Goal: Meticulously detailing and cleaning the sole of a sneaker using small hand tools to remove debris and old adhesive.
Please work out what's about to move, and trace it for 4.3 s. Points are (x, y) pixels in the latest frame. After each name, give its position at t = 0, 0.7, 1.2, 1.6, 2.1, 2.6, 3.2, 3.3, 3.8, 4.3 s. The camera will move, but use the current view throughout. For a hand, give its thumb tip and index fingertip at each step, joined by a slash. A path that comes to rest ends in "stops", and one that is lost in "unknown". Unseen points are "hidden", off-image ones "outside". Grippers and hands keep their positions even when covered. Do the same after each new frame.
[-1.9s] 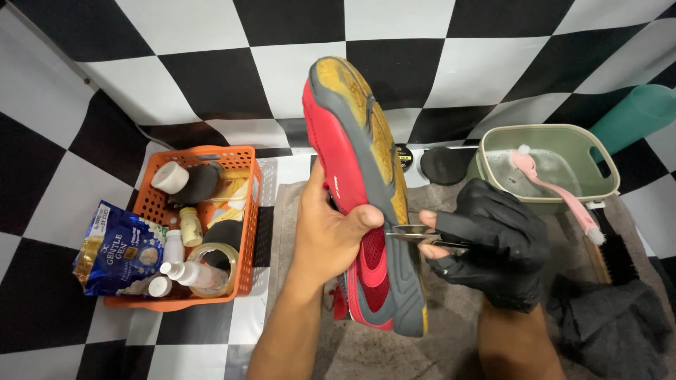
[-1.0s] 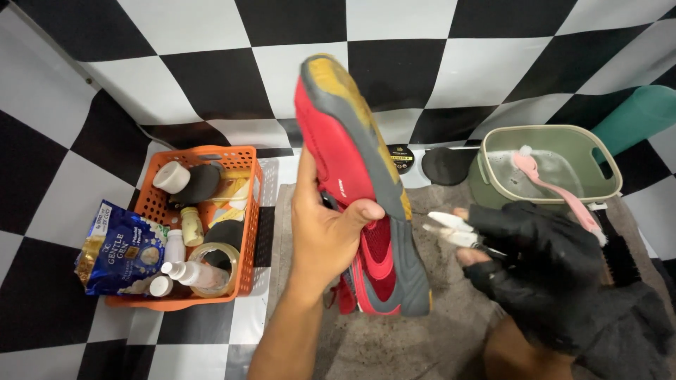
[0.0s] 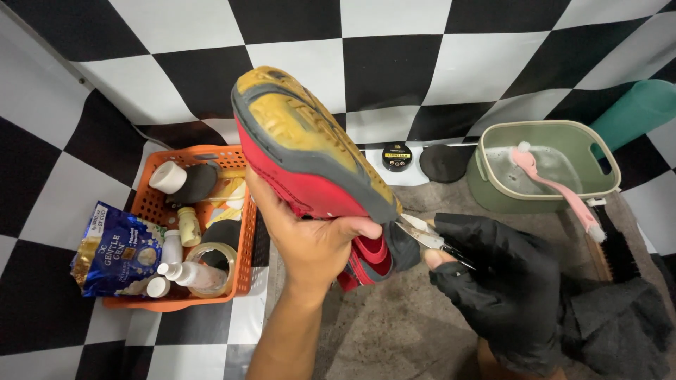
red and gray sneaker with yellow sole: (322, 169) (314, 174) (322, 173) (320, 174) (336, 178) (323, 174) (309, 184) (310, 184) (315, 189) (310, 176)
metal thread snips: (431, 237) (433, 231) (436, 231) (452, 233) (446, 239) (446, 236) (442, 239) (442, 240) (448, 236) (474, 207)
left hand: (372, 234)/(252, 145) (383, 249)/(237, 163) (383, 242)/(244, 151) (363, 222)/(252, 144) (355, 207)/(296, 131) (369, 208)/(298, 153) (358, 227)/(317, 173) (357, 228)/(317, 174) (350, 234)/(319, 184) (335, 216)/(314, 174)
right hand: (425, 257)/(440, 224) (433, 251)/(437, 222) (428, 250)/(440, 220) (449, 253)/(465, 218) (449, 235)/(454, 217) (447, 244)/(459, 220) (437, 250)/(453, 220) (439, 255)/(454, 222) (439, 253)/(459, 222) (475, 220)/(490, 201)

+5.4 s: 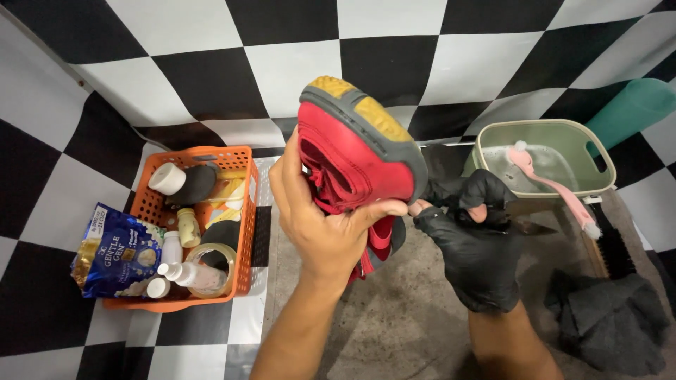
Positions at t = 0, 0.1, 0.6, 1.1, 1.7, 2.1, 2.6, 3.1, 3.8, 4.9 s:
red and gray sneaker with yellow sole: (359, 158) (361, 159) (354, 168) (353, 190) (359, 194) (361, 193) (366, 192) (364, 175) (402, 169) (403, 210)
metal thread snips: (512, 216) (506, 214) (531, 199) (477, 221) (427, 248) (425, 240) (428, 240) (464, 211) (514, 171) (518, 150)
left hand: (403, 210)/(296, 135) (404, 208)/(300, 132) (375, 188)/(314, 124) (342, 177)/(339, 128) (351, 196)/(351, 133) (355, 200)/(353, 134) (371, 197)/(353, 130) (380, 203)/(319, 127) (418, 224)/(360, 126) (393, 223)/(379, 111)
right hand: (422, 204)/(465, 222) (421, 200)/(466, 223) (429, 192)/(479, 202) (470, 263)/(458, 201) (436, 256)/(430, 266) (437, 255)/(439, 267) (434, 251)/(457, 268) (474, 243)/(450, 258) (433, 178)/(485, 199) (461, 157)/(475, 157)

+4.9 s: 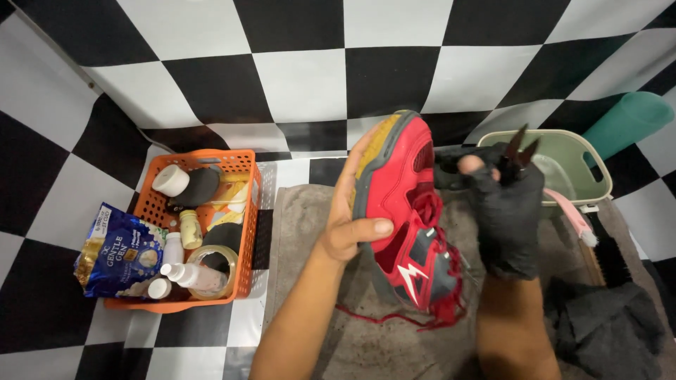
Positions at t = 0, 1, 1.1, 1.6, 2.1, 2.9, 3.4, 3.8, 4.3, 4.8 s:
red and gray sneaker with yellow sole: (405, 211) (390, 201) (396, 201) (401, 196) (372, 185) (371, 189) (381, 194) (387, 195) (373, 189) (382, 193)
metal thread snips: (515, 156) hidden hidden (482, 212) (452, 210) (439, 213) (430, 203) (430, 200) (441, 216) (436, 206)
left hand: (395, 223)/(382, 116) (413, 230)/(378, 128) (421, 233)/(385, 130) (432, 239)/(394, 138) (425, 210)/(349, 135) (422, 205)/(360, 143) (436, 210)/(382, 148) (439, 211)/(396, 151) (423, 203)/(372, 141) (437, 211)/(388, 147)
right hand: (460, 163)/(474, 163) (462, 219)/(481, 211) (426, 227)/(467, 215) (482, 223)/(474, 192) (460, 221)/(473, 202) (446, 215)/(456, 201) (435, 212)/(444, 194) (438, 206)/(445, 191) (452, 222)/(450, 207) (444, 212)/(447, 198)

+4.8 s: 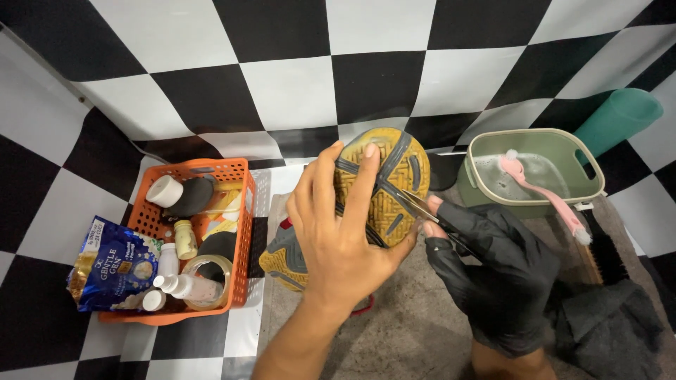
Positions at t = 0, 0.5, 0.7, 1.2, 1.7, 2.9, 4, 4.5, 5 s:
red and gray sneaker with yellow sole: (370, 198) (376, 200) (368, 197) (359, 196) (354, 193) (367, 202) (377, 207) (392, 218) (386, 221)
metal thread snips: (425, 210) (423, 207) (440, 213) (432, 217) (422, 215) (415, 204) (445, 225) (433, 222) (443, 219)
left hand: (426, 215)/(373, 153) (432, 219)/(381, 156) (418, 212)/(367, 151) (411, 208)/(355, 147) (406, 208)/(347, 146) (422, 213)/(371, 154) (401, 240)/(353, 133) (405, 264)/(384, 148) (389, 264)/(381, 149)
right hand: (433, 216)/(435, 202) (430, 213)/(435, 200) (433, 214)/(435, 203) (447, 216)/(443, 209) (442, 219)/(435, 213) (453, 200)/(460, 188) (514, 184)/(490, 211) (459, 219)/(464, 208) (461, 220)/(462, 192)

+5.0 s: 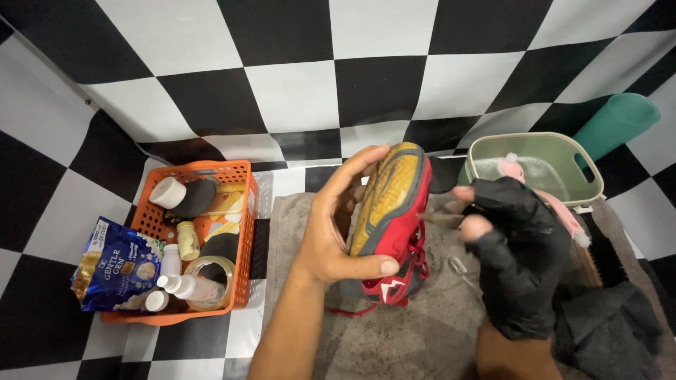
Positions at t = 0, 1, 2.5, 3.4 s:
red and gray sneaker with yellow sole: (391, 220) (358, 193) (336, 171) (343, 175)
metal thread snips: (446, 218) (456, 203) hidden (399, 245)
left hand: (393, 262)/(385, 149) (303, 188)/(252, 139) (290, 170)/(319, 144) (283, 155)/(338, 128)
right hand: (464, 219)/(465, 192) (410, 235)/(442, 211) (490, 226)/(487, 203) (397, 263)/(411, 228)

